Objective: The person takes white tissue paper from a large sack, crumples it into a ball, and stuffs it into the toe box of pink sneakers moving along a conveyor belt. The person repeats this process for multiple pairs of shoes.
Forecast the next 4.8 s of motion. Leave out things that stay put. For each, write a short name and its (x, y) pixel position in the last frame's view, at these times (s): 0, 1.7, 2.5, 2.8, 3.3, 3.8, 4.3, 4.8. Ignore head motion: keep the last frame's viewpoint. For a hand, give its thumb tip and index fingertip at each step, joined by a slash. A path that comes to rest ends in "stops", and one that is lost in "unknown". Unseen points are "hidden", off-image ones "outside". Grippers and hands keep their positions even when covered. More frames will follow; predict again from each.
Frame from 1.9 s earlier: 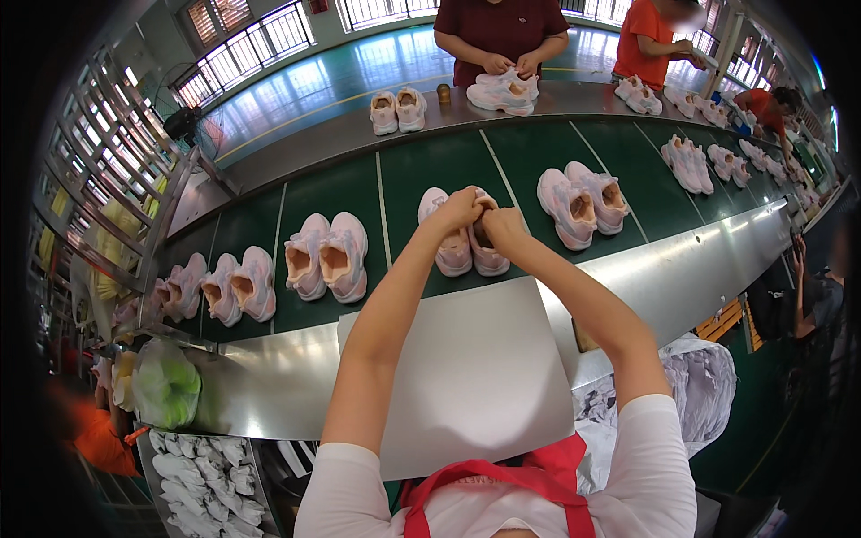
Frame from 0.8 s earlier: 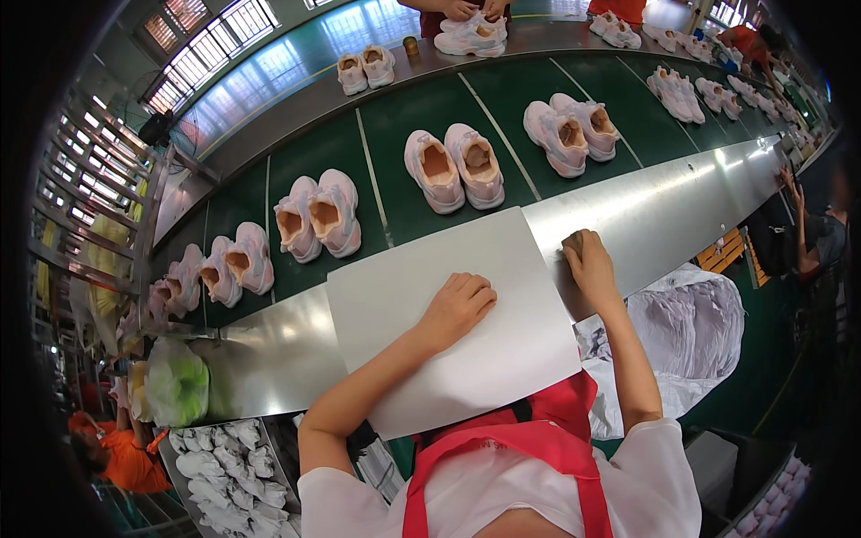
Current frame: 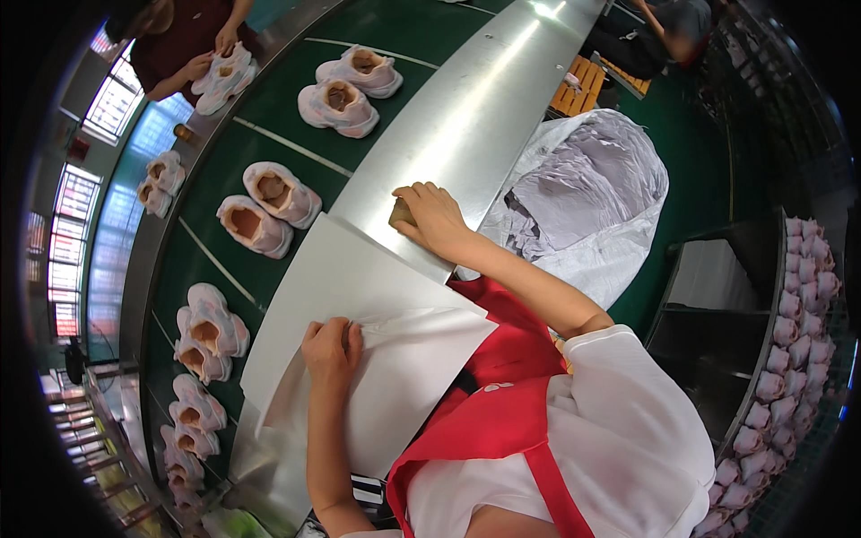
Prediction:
brown rectangular block: (402, 214) (402, 248) stops
white paper sheet: (370, 370) (368, 391) (372, 403) (383, 423) (317, 410) (326, 414) (329, 429) (335, 409)
grayish tissue paper sheet: hidden (544, 216) (539, 207) (477, 255) (209, 383) (231, 373) (263, 357) (294, 345)
left hand: (353, 328)/(350, 329) (326, 346)/(326, 349) (336, 355)/(334, 352) (404, 393)/(383, 394) (267, 374)/(254, 380) (267, 397)/(189, 372) (277, 382)/(304, 333) (301, 350)/(307, 322)
right hand: (406, 215)/(405, 193) (574, 216)/(581, 203) (568, 214)/(574, 209) (491, 256)/(497, 247) (365, 382)/(325, 252) (319, 398)/(293, 356) (342, 443)/(320, 457) (356, 446)/(325, 445)

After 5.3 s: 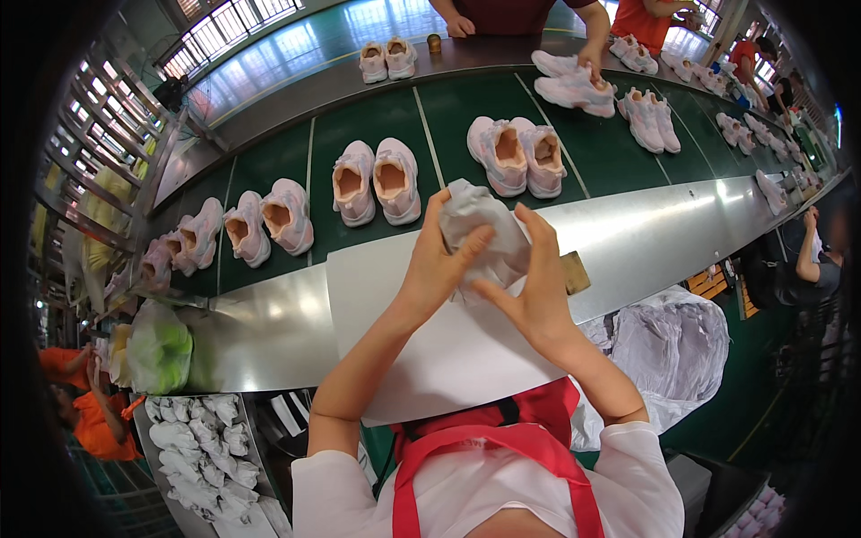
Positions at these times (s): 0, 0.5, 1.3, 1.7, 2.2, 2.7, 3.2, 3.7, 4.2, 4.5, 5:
brown rectangular block: (574, 273) (574, 273) (574, 273) (574, 273) (574, 273) (543, 271) (458, 301) (474, 286) stops
white paper sheet: (482, 235) (453, 226) (502, 162) (498, 167) hidden hidden hidden hidden hidden hidden hidden
white paper sheet: (451, 343) (451, 343) (451, 343) (451, 343) (451, 343) (451, 343) (412, 332) (452, 354) (446, 360) stops
left hand: (493, 233)/(476, 210) (448, 152)/(456, 183) (504, 138)/(497, 135) (496, 165)/(496, 141) (500, 139)/(500, 135) (457, 298)/(458, 291) (443, 305)/(450, 294) (430, 305)/(430, 308) (413, 305)/(414, 308) stops
right hand: (478, 287)/(517, 217) (441, 256)/(453, 213) (502, 173)/(513, 166) (510, 152)/(516, 143) (507, 146)/(510, 136) (540, 274)/(555, 262) (463, 307)/(467, 295) (568, 287)/(566, 280) (630, 351)/(638, 339) (621, 363)/(628, 357) (624, 365)/(630, 360)

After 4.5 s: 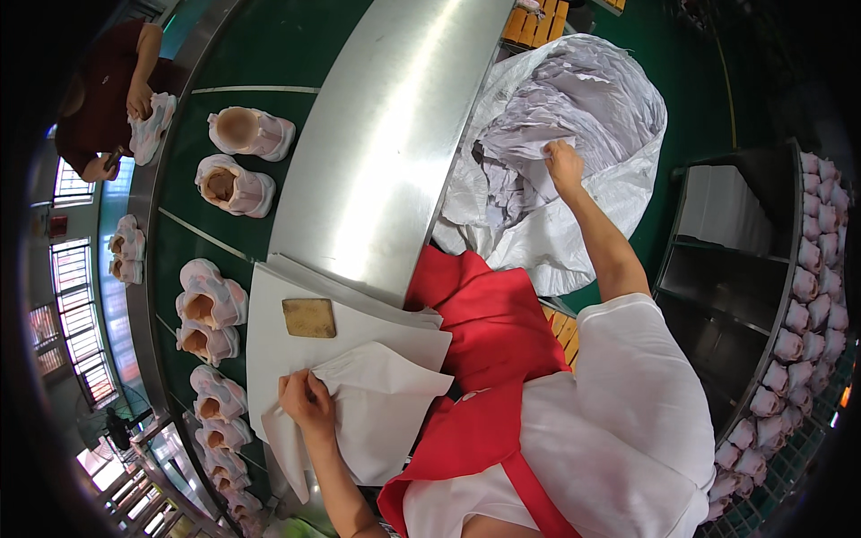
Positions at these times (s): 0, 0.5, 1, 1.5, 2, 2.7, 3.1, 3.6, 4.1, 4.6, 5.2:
white paper sheet: (357, 408) (356, 407) (355, 409) (352, 415) (351, 418) (356, 415) (359, 434) (319, 488) (308, 526) (250, 504) (281, 455)
grayish tissue paper sheet: hidden hidden (540, 163) (532, 160) (532, 164) (522, 160) (500, 203) hidden hidden hidden hidden
left hand: (308, 375)/(311, 377) (308, 376)/(312, 379) (306, 381)/(310, 381) (305, 383)/(308, 384) (304, 386)/(307, 386) (306, 386)/(310, 387) (329, 406)/(328, 412) (251, 496)/(244, 483) (268, 527)/(233, 480) (275, 449)/(273, 396) (248, 426)/(264, 404)
right hand: (548, 159)/(547, 147) (551, 160)/(551, 150) (579, 155)/(582, 143) (568, 152)/(574, 148) (568, 149)/(573, 145) (555, 157)/(559, 151) (486, 152)/(485, 142) (245, 476)/(219, 456) (346, 510)/(268, 456) (296, 487)/(276, 494) (313, 459)/(267, 446)

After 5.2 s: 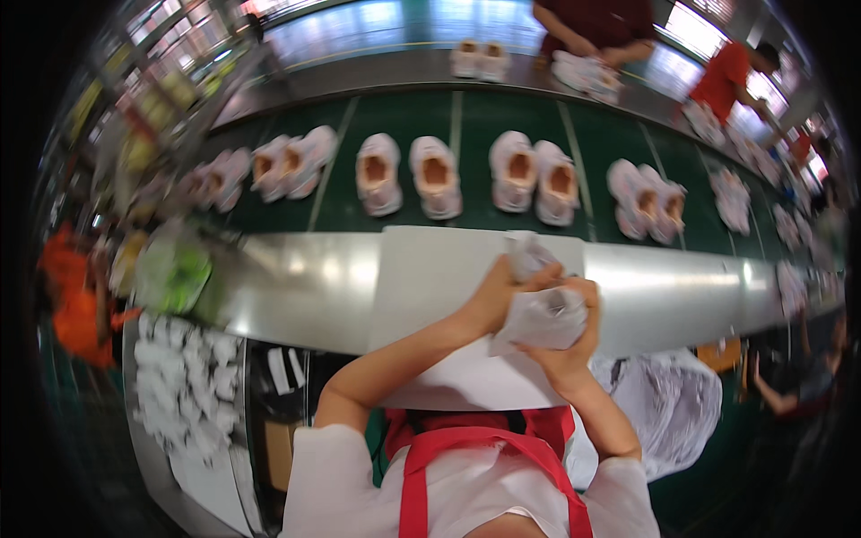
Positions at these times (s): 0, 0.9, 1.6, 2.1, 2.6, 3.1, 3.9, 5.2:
white paper sheet: (541, 303) (532, 231) (593, 197) (575, 203) hidden hidden hidden hidden
crumpled white paper wad: hidden hidden hidden hidden hidden hidden (196, 249) (566, 213)
left hand: (560, 265)/(558, 276) (550, 207)/(543, 213) (589, 189)/(587, 180) (574, 189)/(573, 176) (584, 196)/(583, 181) (194, 286)/(169, 284) (193, 293)/(199, 279) (542, 168)/(545, 171)
right hand: (527, 333)/(562, 291) (526, 283)/(542, 243) (588, 206)/(602, 204) (587, 197)/(595, 194) (586, 189)/(593, 184) (628, 208)/(631, 186) (568, 245)/(565, 222) (573, 238)/(591, 214)

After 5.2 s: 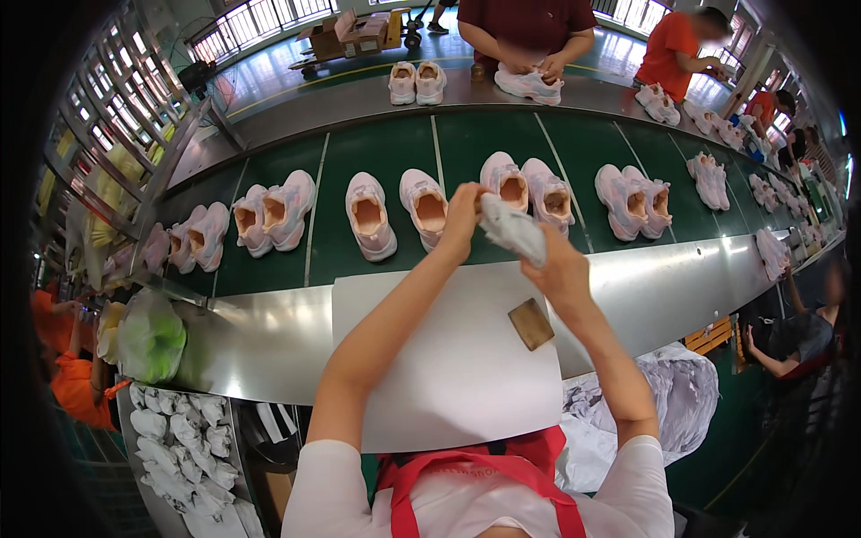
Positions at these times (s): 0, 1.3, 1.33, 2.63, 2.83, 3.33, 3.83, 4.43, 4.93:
crumpled white paper wad: (513, 229) (516, 198) (516, 198) hidden hidden hidden hidden hidden hidden
long crumpled white paper wad: hidden hidden hidden (153, 464) (152, 463) (151, 462) (145, 386) (424, 275) (356, 305)
crumpled white paper wad: hidden hidden hidden (157, 491) (157, 491) (158, 479) (129, 388) (241, 307) (240, 332)
left hand: (478, 185)/(483, 186) (511, 201)/(510, 175) (511, 205)/(511, 175) (236, 311)/(218, 298) (159, 428)/(140, 444) (165, 453)/(164, 471) (159, 392)/(163, 392) (269, 329)/(231, 314) (327, 275)/(359, 252)
right hand: (524, 255)/(538, 225) (522, 197)/(530, 179) (526, 193)/(535, 173) (460, 232)/(445, 194) (477, 244)/(459, 209) (469, 263)/(444, 234) (413, 296)/(393, 256) (439, 270)/(425, 271) (386, 290)/(372, 290)

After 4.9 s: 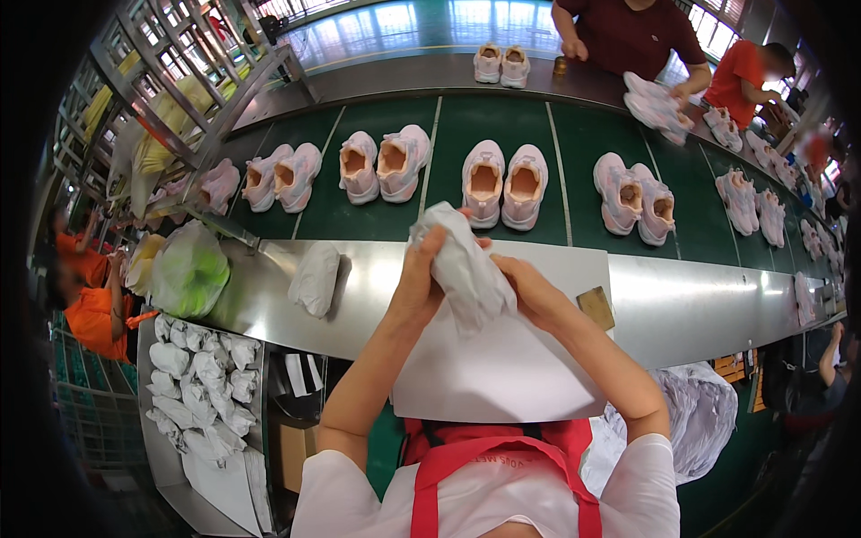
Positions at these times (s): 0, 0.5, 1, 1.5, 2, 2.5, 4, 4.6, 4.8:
long crumpled white paper wad: (461, 266) (539, 212) (544, 193) (538, 195) (534, 196) hidden hidden hidden hidden
crumpled white paper wad: (315, 278) (315, 278) (315, 278) (315, 278) (315, 278) (315, 278) (440, 227) (512, 185) hidden
left hand: (440, 228)/(465, 215) (497, 165)/(497, 158) (537, 169)/(533, 167) (532, 165)/(529, 168) (528, 200)/(529, 172) (540, 190)/(541, 161) (424, 184)/(441, 196) (518, 166)/(514, 165) (524, 163)/(519, 163)
right hand: (489, 258)/(467, 257) (546, 244)/(563, 231) (554, 208)/(570, 199) (518, 189)/(526, 184) (544, 186)/(555, 166) (549, 185)/(554, 171) (452, 268)/(468, 228) (531, 204)/(542, 194) (510, 191)/(521, 184)

